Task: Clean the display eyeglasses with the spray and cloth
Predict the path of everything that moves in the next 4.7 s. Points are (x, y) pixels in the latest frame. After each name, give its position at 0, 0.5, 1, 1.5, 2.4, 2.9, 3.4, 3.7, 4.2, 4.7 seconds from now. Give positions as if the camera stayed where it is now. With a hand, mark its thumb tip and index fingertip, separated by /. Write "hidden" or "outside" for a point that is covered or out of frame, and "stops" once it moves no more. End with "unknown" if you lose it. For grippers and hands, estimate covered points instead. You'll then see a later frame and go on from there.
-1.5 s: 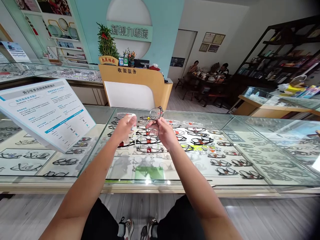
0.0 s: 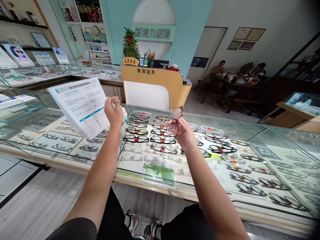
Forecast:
beige cleaning cloth: (114, 105) (156, 118) (160, 125) (164, 131) (159, 123) (158, 132) (159, 132) (159, 121) (159, 127) (159, 131)
dark round-framed eyeglasses: (175, 121) (179, 119) (180, 119) (181, 119) (195, 116) (200, 115) (201, 115) (194, 116) (179, 123) (183, 122)
left hand: (116, 99)/(119, 100) (150, 111)/(151, 104) unknown
right hand: (176, 118)/(178, 123) (181, 116)/(179, 121) (184, 115)/(180, 119) (185, 116)/(182, 119) (199, 112)/(196, 116) (205, 112)/(202, 114) (206, 112)/(202, 113) (198, 112)/(195, 114) (184, 123)/(180, 125) (187, 120)/(184, 123)

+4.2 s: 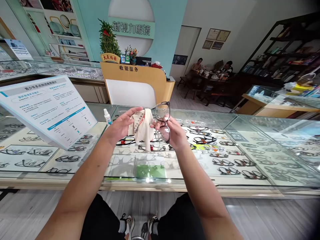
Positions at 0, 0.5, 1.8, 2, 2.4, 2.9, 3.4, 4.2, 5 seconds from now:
beige cleaning cloth: (143, 127) (144, 131) (141, 134) (142, 133) (143, 135) (145, 139) (146, 138) (150, 136) (151, 137)
dark round-framed eyeglasses: (163, 121) (167, 120) (158, 120) stops
left hand: (135, 120)/(141, 109) (138, 116)/(138, 113) (139, 118)/(137, 121) (140, 118)/(136, 121) (146, 120)/(139, 124) (154, 126)/(150, 127) (158, 130)/(151, 131) (157, 133)/(157, 125) (159, 134)/(157, 131)
right hand: (167, 121)/(164, 122) (171, 117)/(168, 120) (159, 119)/(161, 123) (159, 119)/(162, 122) (156, 120)/(159, 123) (157, 120)/(159, 122) (158, 120)/(160, 123) (157, 120)/(157, 123) (160, 119)/(158, 121)

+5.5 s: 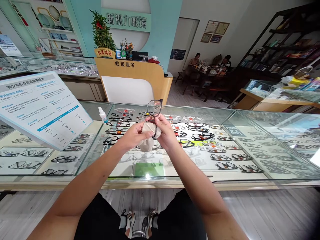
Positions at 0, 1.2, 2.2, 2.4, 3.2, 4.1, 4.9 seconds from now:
left hand: (157, 132)/(154, 130) (156, 131)/(149, 127) (148, 120)/(148, 130) (151, 123)/(151, 128) (155, 128)/(151, 123) (150, 124)/(153, 125) (146, 119)/(143, 129)

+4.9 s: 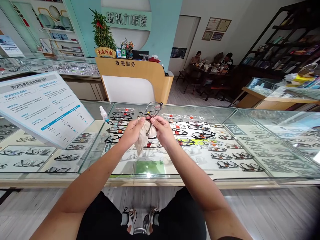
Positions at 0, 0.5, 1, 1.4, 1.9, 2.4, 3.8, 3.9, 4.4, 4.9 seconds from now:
beige cleaning cloth: (143, 135) (139, 123) (139, 129) (139, 131) (139, 132) (139, 130) stops
dark round-framed eyeglasses: (152, 118) (150, 122) (147, 126) (148, 126) (148, 125) (148, 126) stops
left hand: (147, 118)/(143, 128) (132, 106)/(139, 113) (140, 114)/(142, 122) (144, 120)/(143, 122) (144, 118)/(142, 122) (144, 118)/(141, 123) (145, 118)/(141, 122) (141, 113)/(139, 122) (150, 126)/(141, 121) (144, 118)/(141, 120)
right hand: (151, 119)/(150, 121) (150, 121)/(150, 125) (147, 124)/(147, 129) (148, 124)/(148, 130) (148, 124)/(148, 129) (147, 125)/(148, 130) (146, 126)/(145, 130) stops

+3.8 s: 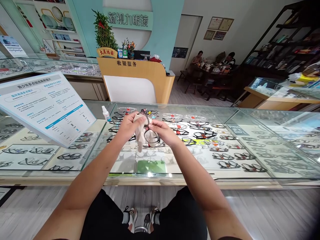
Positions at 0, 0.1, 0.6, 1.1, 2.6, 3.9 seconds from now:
left hand: (147, 117)/(143, 121) (143, 112)/(141, 122) (152, 125)/(143, 120) (146, 117)/(143, 119) (147, 118)/(141, 120) (145, 115)/(140, 118)

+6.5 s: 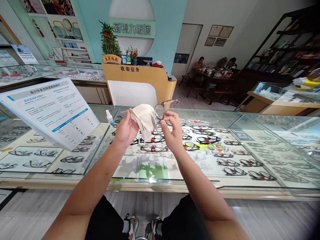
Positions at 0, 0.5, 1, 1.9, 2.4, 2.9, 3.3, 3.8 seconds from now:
beige cleaning cloth: (144, 119) (146, 115) (152, 118) (154, 151) (143, 154) (144, 167) (151, 168) (151, 168)
dark round-framed eyeglasses: (161, 117) (156, 124) (161, 122) (183, 112) (176, 114) (171, 117) (171, 116) (158, 131)
left hand: (129, 107)/(141, 108) (152, 129)/(161, 117) (153, 133)/(162, 118) (154, 128)/(160, 140) (159, 135)/(155, 153) (173, 167)/(173, 169) (163, 138)/(162, 147) (158, 134)/(152, 113)
right hand: (161, 121)/(160, 125) (153, 128)/(152, 130) (160, 125)/(160, 129) (185, 111)/(185, 117) (179, 113)/(179, 117) (173, 116)/(171, 118) (174, 115)/(172, 119) (163, 130)/(165, 133)

